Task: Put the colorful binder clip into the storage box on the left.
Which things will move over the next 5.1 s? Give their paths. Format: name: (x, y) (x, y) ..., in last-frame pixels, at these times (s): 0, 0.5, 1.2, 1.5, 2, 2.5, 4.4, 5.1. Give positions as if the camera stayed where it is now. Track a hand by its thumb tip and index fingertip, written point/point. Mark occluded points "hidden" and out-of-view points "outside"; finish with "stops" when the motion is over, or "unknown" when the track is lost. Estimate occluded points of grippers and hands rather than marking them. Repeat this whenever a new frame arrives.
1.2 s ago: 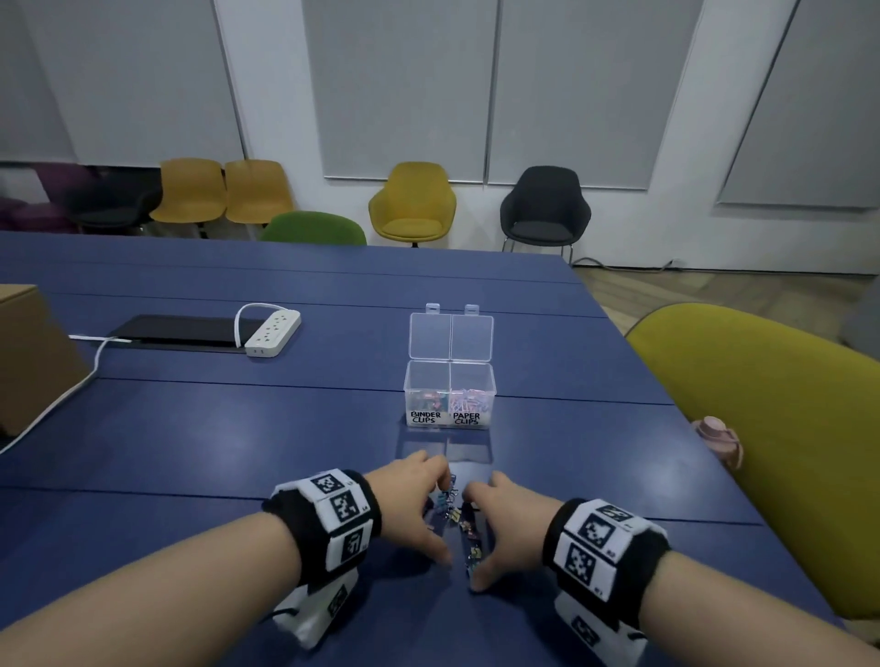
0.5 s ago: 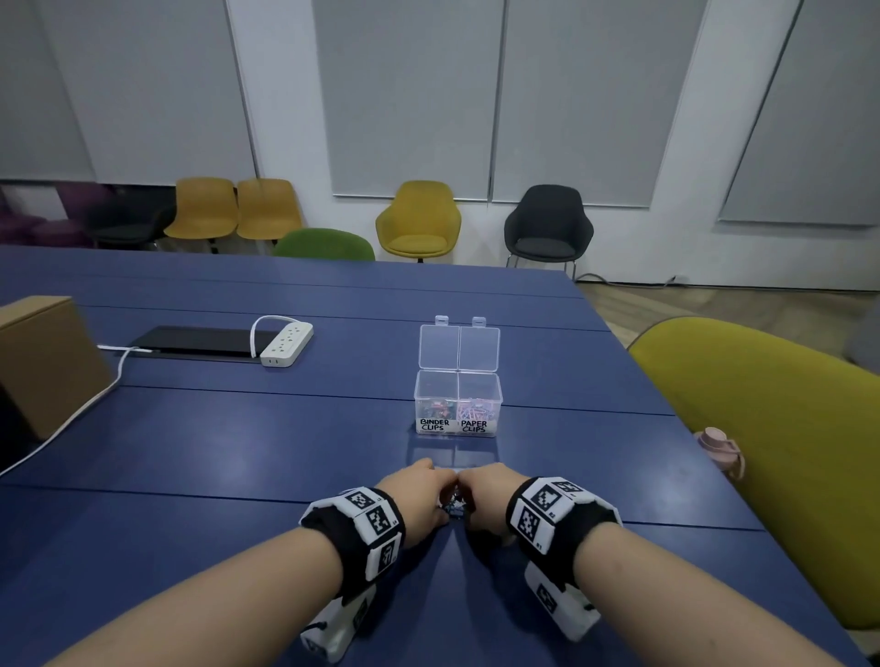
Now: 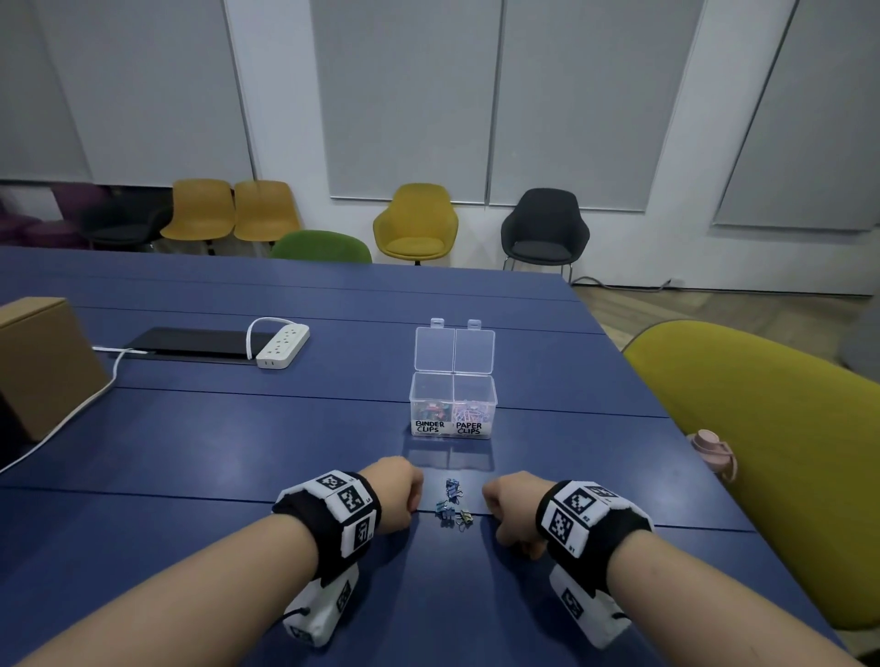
teal binder clip: hidden hidden hidden (511, 466) (474, 369) hidden hidden hidden
left hand: (399, 503)/(408, 509) (391, 501)/(397, 503) (419, 482)/(415, 477) (388, 457)/(404, 454) (436, 354)/(438, 355) (446, 453)/(435, 441) (392, 486)/(401, 484) (408, 477)/(414, 475)
right hand: (510, 532)/(506, 519) (505, 526)/(508, 524) (483, 503)/(484, 500) (517, 484)/(514, 498) (471, 375)/(464, 378) (455, 391)/(449, 392) (512, 544)/(504, 528) (513, 503)/(506, 494)

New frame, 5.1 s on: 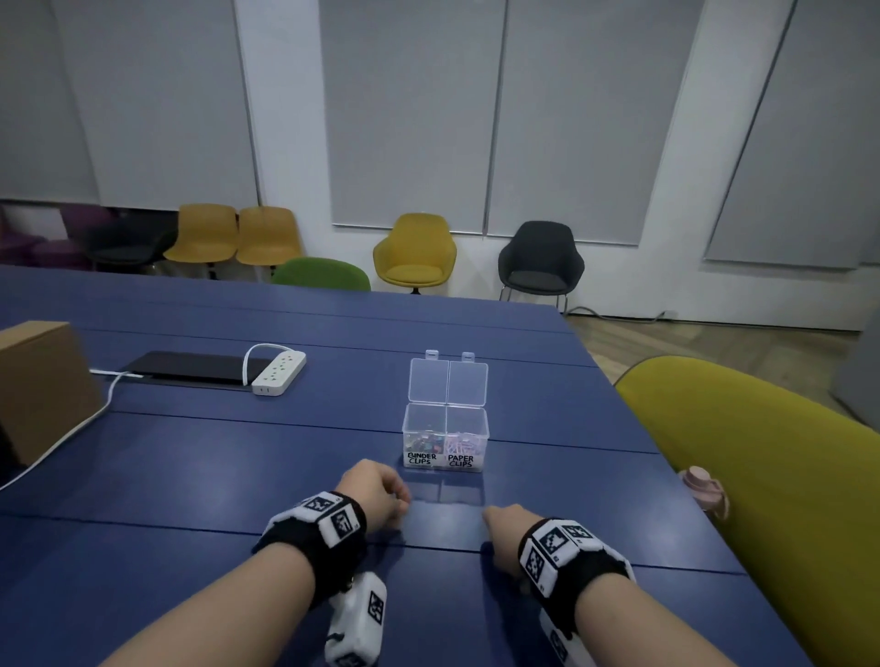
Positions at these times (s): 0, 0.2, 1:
left hand: (399, 510)/(404, 509) (421, 439)/(426, 435) (367, 428)/(377, 432)
right hand: (503, 540)/(497, 530) (510, 539)/(498, 532) (436, 402)/(442, 395)

